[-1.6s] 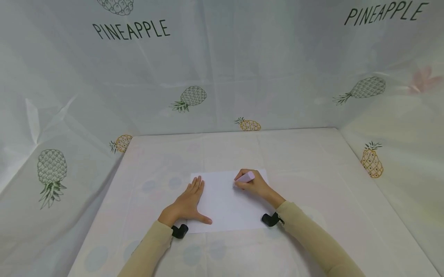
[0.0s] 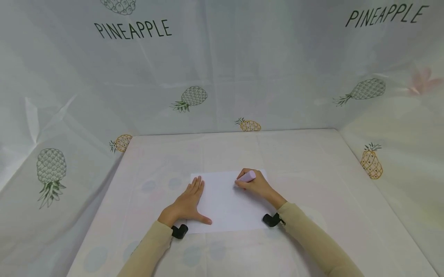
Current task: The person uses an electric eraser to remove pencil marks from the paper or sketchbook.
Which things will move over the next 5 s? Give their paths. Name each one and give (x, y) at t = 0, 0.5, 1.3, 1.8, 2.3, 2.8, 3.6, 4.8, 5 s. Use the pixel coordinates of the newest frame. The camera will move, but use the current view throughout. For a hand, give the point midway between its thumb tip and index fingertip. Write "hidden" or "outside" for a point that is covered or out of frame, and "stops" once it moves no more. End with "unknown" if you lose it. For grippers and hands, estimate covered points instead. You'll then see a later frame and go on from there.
lilac electric eraser: (247, 177) (251, 178) stops
right hand: (239, 183) (242, 184) (246, 184) stops

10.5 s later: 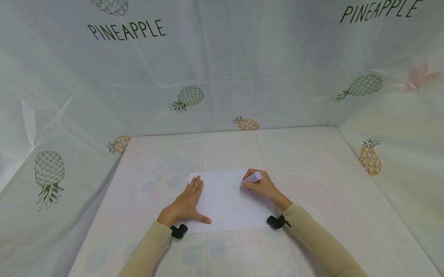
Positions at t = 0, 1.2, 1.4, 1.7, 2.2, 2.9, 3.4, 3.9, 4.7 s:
lilac electric eraser: (253, 178) (252, 177) (250, 177) (248, 176) (251, 177) (246, 176) (249, 177) (250, 178) (243, 177)
right hand: (246, 185) (245, 184) (243, 183) (241, 183) (244, 184) (239, 183) (241, 184) (243, 184) (236, 183)

